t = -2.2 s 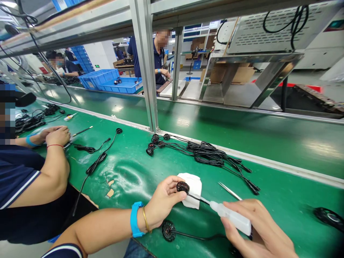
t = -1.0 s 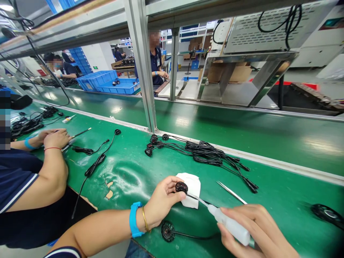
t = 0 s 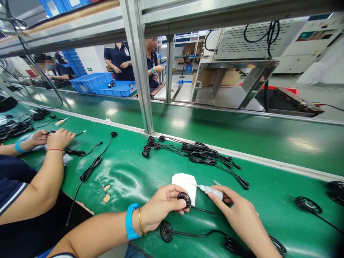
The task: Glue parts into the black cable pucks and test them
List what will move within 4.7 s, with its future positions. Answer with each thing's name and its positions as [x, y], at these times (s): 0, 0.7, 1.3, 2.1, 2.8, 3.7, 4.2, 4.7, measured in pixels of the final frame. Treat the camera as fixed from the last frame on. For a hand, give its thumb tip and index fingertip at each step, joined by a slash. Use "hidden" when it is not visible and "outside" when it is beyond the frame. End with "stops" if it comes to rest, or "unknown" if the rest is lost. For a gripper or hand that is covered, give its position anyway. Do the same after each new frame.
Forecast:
long metal tweezers: [217, 183] [217, 183] [217, 183] [219, 185] [220, 221] [211, 213] [215, 216] [206, 216]
black puck with cable: [184, 200] [184, 198] [183, 199] [183, 194] [184, 203] [185, 211] stops
left hand: [191, 204]/[187, 195] [191, 206]/[190, 194] [186, 209]/[192, 200] [189, 207]/[188, 191] [191, 218]/[192, 205] [189, 227]/[195, 218] [188, 225]/[194, 218] [188, 224]/[192, 218]
right hand: [211, 192]/[213, 188] [198, 209]/[196, 210] [197, 211]/[195, 214] [218, 196]/[217, 193] [206, 215]/[205, 216] [201, 214]/[197, 212] [206, 216]/[201, 215] [201, 215]/[195, 213]

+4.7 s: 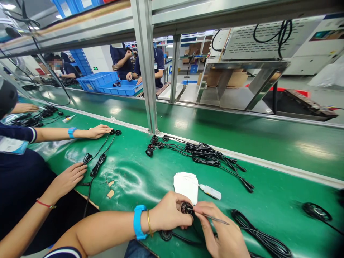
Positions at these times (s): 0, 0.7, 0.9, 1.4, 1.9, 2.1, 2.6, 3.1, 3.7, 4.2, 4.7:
long metal tweezers: [210, 216] [218, 221] [217, 220] [205, 226] [229, 221] [233, 224] [204, 240] [237, 188] [247, 202] stops
black puck with cable: [187, 209] [187, 208] [187, 208] [186, 208] [187, 211] [188, 211] [186, 208] [187, 205] [189, 197] [190, 199] [178, 232]
black puck with cable: [154, 140] [154, 140] [154, 140] [154, 140] [154, 140] [154, 140] [154, 140] [154, 140] [154, 140] [154, 140] [150, 147]
left hand: [191, 224]/[195, 218] [191, 223]/[196, 217] [191, 224]/[196, 217] [191, 225]/[193, 218] [193, 226]/[193, 218] [192, 226]/[192, 218] [195, 223]/[188, 217] [192, 220]/[194, 207] [195, 208]/[196, 193] [194, 209]/[201, 203] [154, 154]/[152, 143]
right hand: [204, 215]/[198, 212] [208, 218]/[202, 215] [208, 218]/[201, 216] [202, 218]/[194, 214] [216, 217]/[212, 216] [217, 220]/[212, 219] [201, 227]/[191, 221] [239, 193]/[238, 189] [203, 213]/[201, 215] [203, 215]/[203, 221] [206, 209]/[203, 203]

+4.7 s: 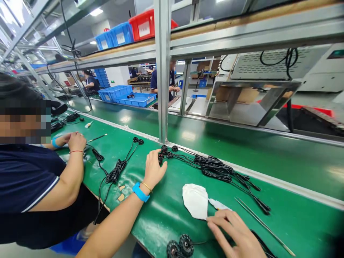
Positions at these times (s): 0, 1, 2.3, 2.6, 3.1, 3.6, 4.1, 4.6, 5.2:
black puck with cable: [161, 156] [163, 147] [195, 198] [196, 195] [195, 200] [196, 200] [196, 202] [198, 199] [199, 204]
left hand: [164, 162]/[162, 152] [165, 149]/[166, 142] [197, 207]/[206, 193] [198, 207]/[201, 190] [198, 205]/[203, 194] [195, 196]/[207, 198] [196, 197]/[207, 203] [196, 201]/[205, 191] [199, 200]/[208, 201]
right hand: [217, 224]/[213, 218] [215, 167]/[215, 165] unknown

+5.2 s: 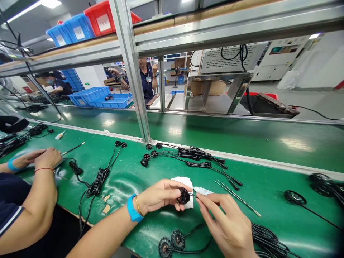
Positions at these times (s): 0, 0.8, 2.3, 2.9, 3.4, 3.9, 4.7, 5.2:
left hand: [182, 193]/[192, 190] [184, 201]/[193, 191] [188, 196]/[189, 186] [189, 200]/[189, 193] [187, 204]/[194, 192] [189, 205]/[197, 189] [192, 204]/[191, 187] [192, 206]/[190, 187]
right hand: [204, 201]/[199, 195] [209, 219]/[193, 205] [192, 205]/[193, 209] [191, 206]/[193, 216] [191, 207]/[196, 219] [193, 203]/[195, 213] [199, 206]/[198, 206] [198, 208]/[198, 207]

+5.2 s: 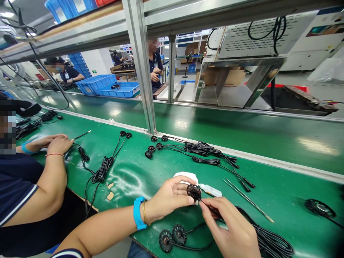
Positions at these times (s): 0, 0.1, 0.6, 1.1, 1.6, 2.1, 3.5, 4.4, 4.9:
small translucent glue bottle: [211, 191] [211, 191] [211, 191] [212, 190] [217, 188] [220, 189] [230, 209] [209, 189] [209, 190]
black puck with cable: [194, 193] [193, 193] [190, 194] [192, 206] [184, 194] [183, 190] [184, 189] [187, 198] [188, 195]
left hand: [197, 204]/[196, 184] [198, 204]/[195, 185] [197, 203]/[192, 187] [201, 220]/[197, 202] [194, 203]/[186, 188] [193, 196]/[185, 185] [192, 194]/[184, 184] [197, 204]/[190, 194] [196, 202]/[194, 189]
right hand: [204, 207]/[204, 206] [203, 208]/[203, 206] [200, 208]/[199, 208] [210, 191]/[209, 185] [211, 189]/[212, 183] [215, 191]/[215, 184] [221, 209]/[221, 200] [210, 195]/[209, 188] [201, 207]/[201, 209]

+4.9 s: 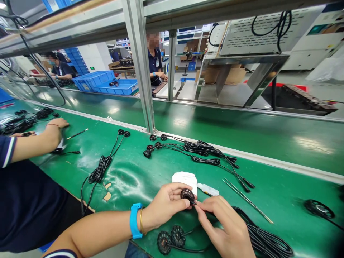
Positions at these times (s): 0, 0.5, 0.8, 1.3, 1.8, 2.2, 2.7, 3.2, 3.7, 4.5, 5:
long metal tweezers: [248, 201] [248, 201] [248, 201] [248, 201] [240, 193] [225, 213] [219, 219] [215, 210] [213, 222] [218, 217] [208, 216]
black puck with cable: [187, 196] [184, 197] [186, 201] [187, 196] [186, 200] [188, 205] [189, 208] [189, 208] [188, 209] [188, 208] [186, 205]
left hand: [195, 204]/[193, 190] [187, 208]/[193, 198] [186, 211]/[194, 200] [195, 210]/[191, 189] [193, 213]/[194, 198] [193, 218]/[199, 206] [192, 223]/[201, 212] [192, 222]/[200, 213] [193, 224]/[201, 217] [191, 222]/[198, 216] [191, 219]/[197, 214]
right hand: [200, 208]/[200, 211] [197, 212]/[198, 216] [195, 211]/[201, 219] [195, 208]/[198, 217] [245, 196]/[248, 201] [218, 212]/[214, 211] [211, 214]/[208, 218] [209, 207]/[205, 207] [206, 219]/[202, 219] [210, 214]/[206, 214] [203, 212]/[198, 208]

